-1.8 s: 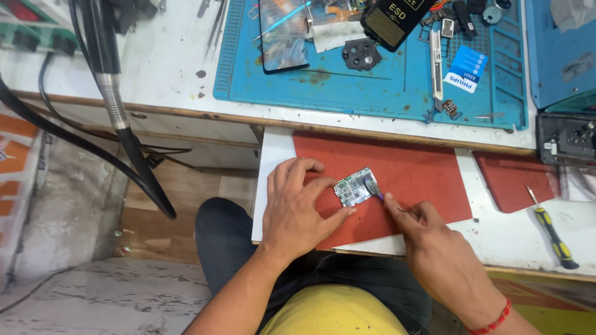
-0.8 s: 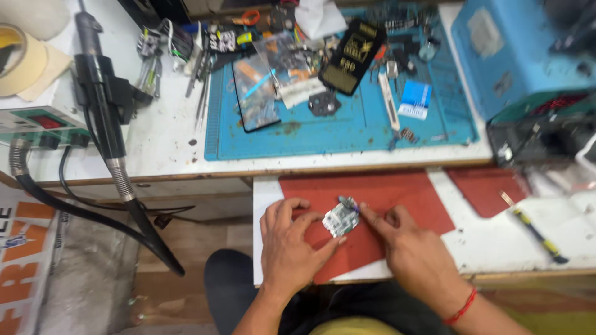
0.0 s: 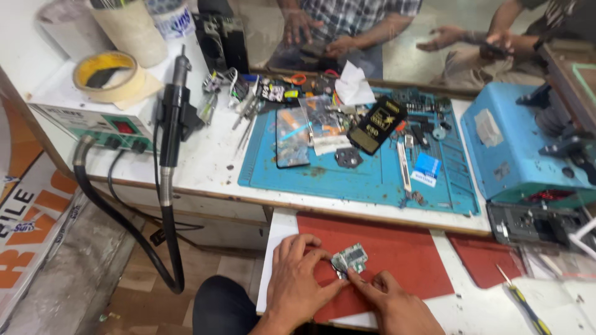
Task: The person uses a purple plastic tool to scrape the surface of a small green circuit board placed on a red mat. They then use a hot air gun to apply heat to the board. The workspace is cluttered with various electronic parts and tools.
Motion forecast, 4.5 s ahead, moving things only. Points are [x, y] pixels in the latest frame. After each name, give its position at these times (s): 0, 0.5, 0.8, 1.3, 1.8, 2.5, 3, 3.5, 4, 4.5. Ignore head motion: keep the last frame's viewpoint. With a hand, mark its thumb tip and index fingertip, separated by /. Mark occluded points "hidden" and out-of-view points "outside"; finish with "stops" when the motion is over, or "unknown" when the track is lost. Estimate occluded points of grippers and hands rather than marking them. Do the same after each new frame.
purple toothbrush: [346, 274] [345, 272] [358, 260] [355, 259] [359, 258] [349, 267] [361, 254] [362, 270] [373, 252] [377, 263]
left hand: [344, 285]/[328, 260] [342, 284]/[326, 256] [343, 282]/[326, 259] [341, 281]/[325, 258] [342, 282]/[325, 259] [340, 280]/[324, 257] [342, 280]/[325, 258] [344, 282]/[328, 249] [351, 271]/[336, 256] [354, 275]/[338, 257]
right hand: [387, 301]/[354, 261] [380, 294]/[353, 260] [385, 294]/[358, 257] [382, 295]/[354, 255] [384, 294]/[358, 255] [378, 295]/[352, 260] [386, 294]/[360, 256] [389, 299]/[364, 263] [403, 284]/[377, 249] [404, 295]/[383, 262]

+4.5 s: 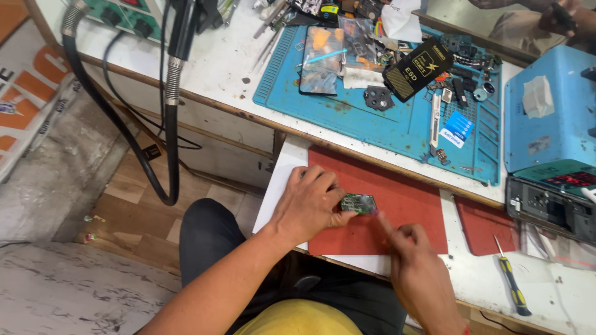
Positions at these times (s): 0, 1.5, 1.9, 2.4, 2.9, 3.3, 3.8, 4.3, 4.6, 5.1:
small green circuit board: [358, 204] [353, 205] [351, 208] [350, 208] stops
purple toothbrush: [375, 212] [358, 216] [364, 215] [362, 203] [365, 212] [364, 209] [357, 211] [362, 201] [362, 201] [350, 211]
left hand: [351, 218]/[338, 198] [343, 222]/[330, 196] [345, 224]/[330, 197] [343, 225]/[329, 197] [339, 219]/[325, 193] [341, 220]/[328, 194] [338, 221]/[328, 195] [338, 221]/[326, 193] [337, 222]/[330, 191] [339, 221]/[328, 196]
right hand: [395, 246]/[382, 212] [381, 243]/[366, 214] [388, 242]/[374, 209] [386, 239]/[371, 207] [388, 244]/[373, 210] [388, 241]/[371, 202] [380, 244]/[361, 204] [378, 241]/[359, 205] [377, 237]/[365, 201] [375, 241]/[359, 204]

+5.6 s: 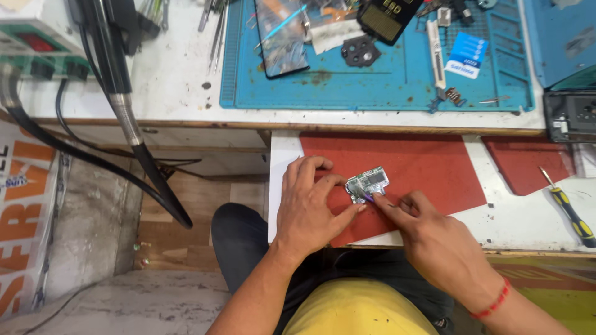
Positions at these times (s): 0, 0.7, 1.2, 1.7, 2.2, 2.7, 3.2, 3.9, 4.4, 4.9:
small green circuit board: [367, 184] [363, 185] [355, 175] [355, 175] [355, 175] [355, 175] [359, 179] [358, 177] [355, 179] [356, 174]
purple toothbrush: [371, 199] [362, 200] [447, 163] [455, 162] [494, 195] stops
black hot air gun with hose: [110, 42] [110, 42] [110, 42] outside [353, 190] [292, 203] [285, 197] [287, 198] [284, 197] [277, 205]
left hand: [360, 210]/[342, 185] [356, 211]/[338, 178] [156, 105]/[94, 88] [83, 37]/[63, 18] [319, 239]/[301, 239] [308, 196]/[312, 187] [302, 188]/[301, 184] [305, 187]/[297, 176] [300, 189]/[297, 176] [291, 192]/[288, 180]
right hand: [405, 226]/[378, 191] [404, 225]/[376, 194] [459, 173]/[467, 159] [445, 182]/[458, 158] [353, 201]/[368, 165] [407, 163]/[375, 146] [382, 181]/[372, 153] [379, 178]/[371, 152] [380, 182]/[360, 160] [381, 176]/[361, 155]

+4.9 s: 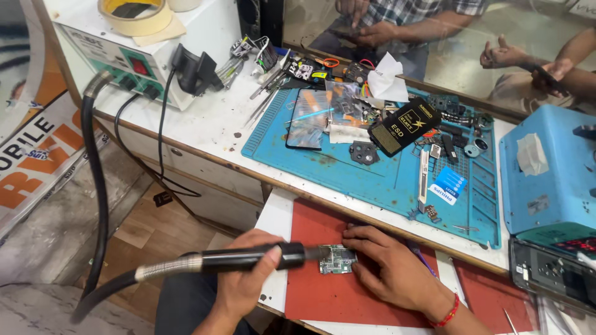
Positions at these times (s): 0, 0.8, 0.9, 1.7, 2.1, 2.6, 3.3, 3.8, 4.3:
black hot air gun with hose: [261, 258] [262, 257] [262, 255] [268, 266] [266, 264] [263, 264] [265, 261] [266, 274] [268, 259]
left hand: [277, 250]/[278, 241] [285, 255]/[285, 243] [282, 250]/[282, 238] [286, 260]/[288, 249] [282, 257]/[283, 246] [283, 263]/[283, 251] [284, 261]/[282, 248] [285, 267]/[283, 252] [291, 262]/[284, 246]

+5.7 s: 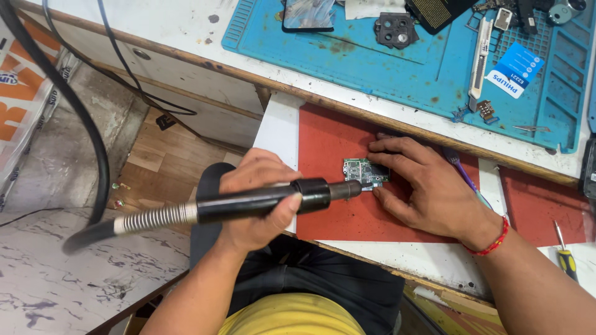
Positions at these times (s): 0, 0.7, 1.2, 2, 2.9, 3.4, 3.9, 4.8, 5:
black hot air gun with hose: [272, 200] [263, 204] [261, 198] [260, 200] [266, 178] [266, 180] [268, 182] [310, 158] outside
left hand: [295, 190]/[291, 171] [292, 196]/[288, 177] [291, 193]/[284, 175] [289, 194]/[282, 172] [290, 172]/[287, 156] [292, 175]/[288, 161] [295, 179]/[290, 164] [193, 162]/[212, 152] [41, 33]/[65, 17]

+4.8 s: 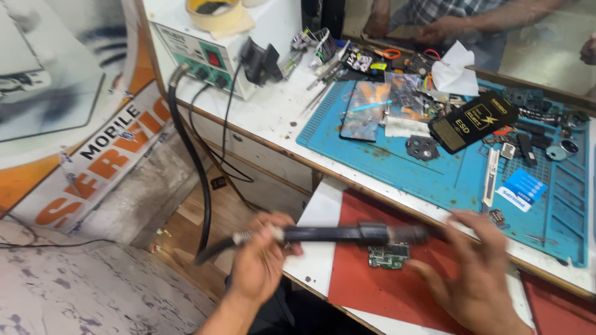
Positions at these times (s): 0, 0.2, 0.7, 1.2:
black hot air gun with hose: [352, 234] [256, 72] [264, 40] [260, 49]
left hand: [262, 222]/[276, 217] [202, 128]/[217, 122] [228, 82]/[240, 82] [246, 105]/[261, 116]
right hand: [415, 264]/[438, 221] [421, 251]/[465, 209] [412, 263]/[447, 216] [415, 267]/[439, 227]

